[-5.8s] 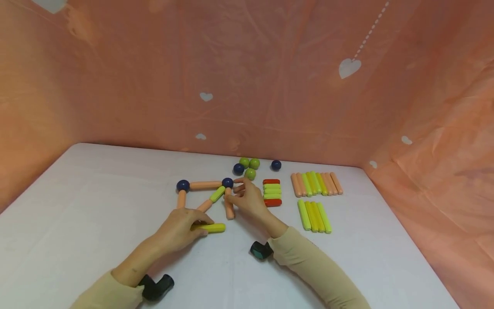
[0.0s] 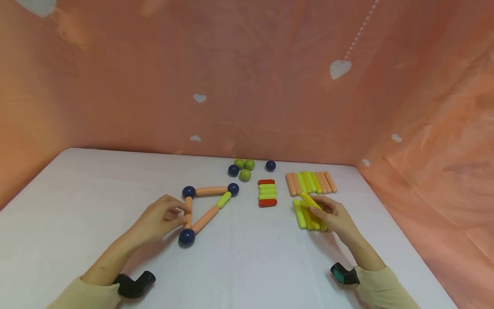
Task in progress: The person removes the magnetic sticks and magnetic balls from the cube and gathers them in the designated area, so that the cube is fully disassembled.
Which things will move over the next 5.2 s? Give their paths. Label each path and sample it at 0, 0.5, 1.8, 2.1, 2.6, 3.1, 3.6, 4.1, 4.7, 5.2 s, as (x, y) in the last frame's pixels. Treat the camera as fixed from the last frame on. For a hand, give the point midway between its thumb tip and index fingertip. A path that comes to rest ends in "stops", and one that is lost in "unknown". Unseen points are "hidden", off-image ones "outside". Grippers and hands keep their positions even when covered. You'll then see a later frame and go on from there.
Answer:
long yellow magnetic stick: (312, 203) (333, 210) (331, 217) stops
dark blue magnetic ball: (187, 237) (187, 237) (239, 225) (237, 227) (240, 220) (236, 186) (233, 183) (229, 193) (227, 181) (223, 181)
long peach magnetic stick: (205, 219) (206, 219) (221, 210) (217, 214) stops
short lime magnetic stick: (224, 200) (225, 199) (202, 195) (197, 199) stops
long peach magnetic stick: (188, 213) (188, 214) (214, 225) (210, 229) stops
dark blue magnetic ball: (189, 192) (189, 192) (187, 223) (183, 229) stops
long peach magnetic stick: (211, 191) (212, 191) (190, 202) (184, 206) stops
dark blue magnetic ball: (233, 189) (233, 188) (192, 184) (185, 189) stops
left hand: (186, 218) (186, 216) (194, 228) (191, 233) (187, 233) stops
right hand: (307, 202) (328, 208) (240, 215) (226, 231) (228, 222) (227, 186) (226, 182) (224, 190) (221, 182) (217, 181)

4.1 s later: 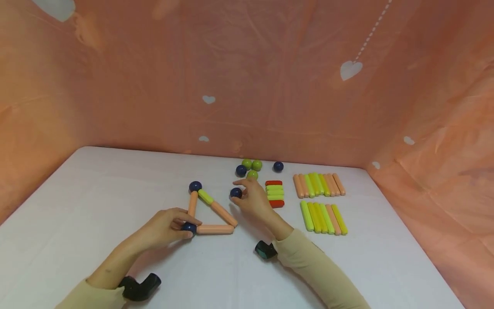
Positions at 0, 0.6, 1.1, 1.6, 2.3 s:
dark blue magnetic ball: (236, 194) (234, 182) stops
long peach magnetic stick: (224, 214) (224, 214) (224, 214) (223, 211) (258, 207)
right hand: (231, 191) (229, 183) (225, 182) (211, 207) (247, 201)

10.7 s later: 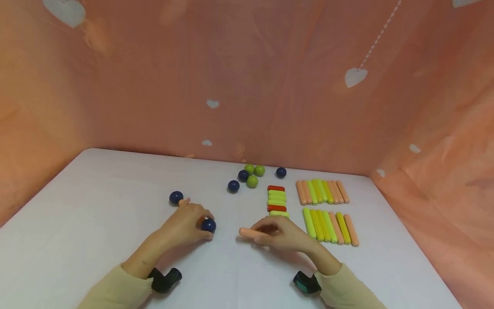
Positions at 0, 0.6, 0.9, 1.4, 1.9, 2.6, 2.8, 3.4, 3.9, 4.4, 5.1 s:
long peach magnetic stick: (255, 234) (320, 216) (346, 217) (357, 227) stops
dark blue magnetic ball: (208, 226) (208, 229) (219, 226) (229, 217) (234, 215) (242, 217) (241, 214) (241, 214) (245, 209) (266, 178) (261, 178)
long peach magnetic stick: (184, 203) (191, 214) (197, 219) (204, 218) (210, 216) (218, 218) (219, 216) (216, 216) stops
dark blue magnetic ball: (176, 198) (175, 203) (174, 212) (178, 217) (185, 214) (193, 216) stops
left hand: (209, 229) (186, 209) (184, 216) (188, 218) (193, 217) (202, 218) stops
right hand: (249, 236) (316, 214) (340, 211) (354, 222) (326, 209) (252, 203) (238, 208) (228, 217) (233, 208) (258, 178) (258, 175)

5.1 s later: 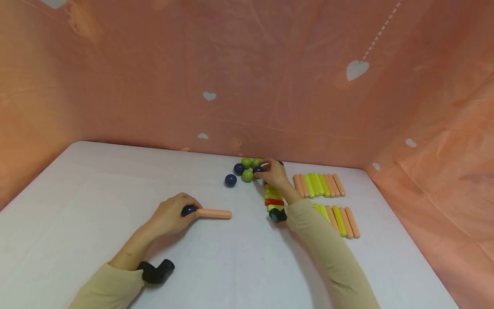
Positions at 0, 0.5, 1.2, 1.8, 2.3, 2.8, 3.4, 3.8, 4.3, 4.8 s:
long peach magnetic stick: (214, 214) (215, 212) (214, 214) (235, 215) (268, 209) (293, 201) (311, 199) (331, 202) (351, 208) (358, 221)
right hand: (255, 169) (250, 178) (217, 217) (237, 219) (268, 213) (294, 206) (312, 203) (330, 203) (350, 209) (357, 223)

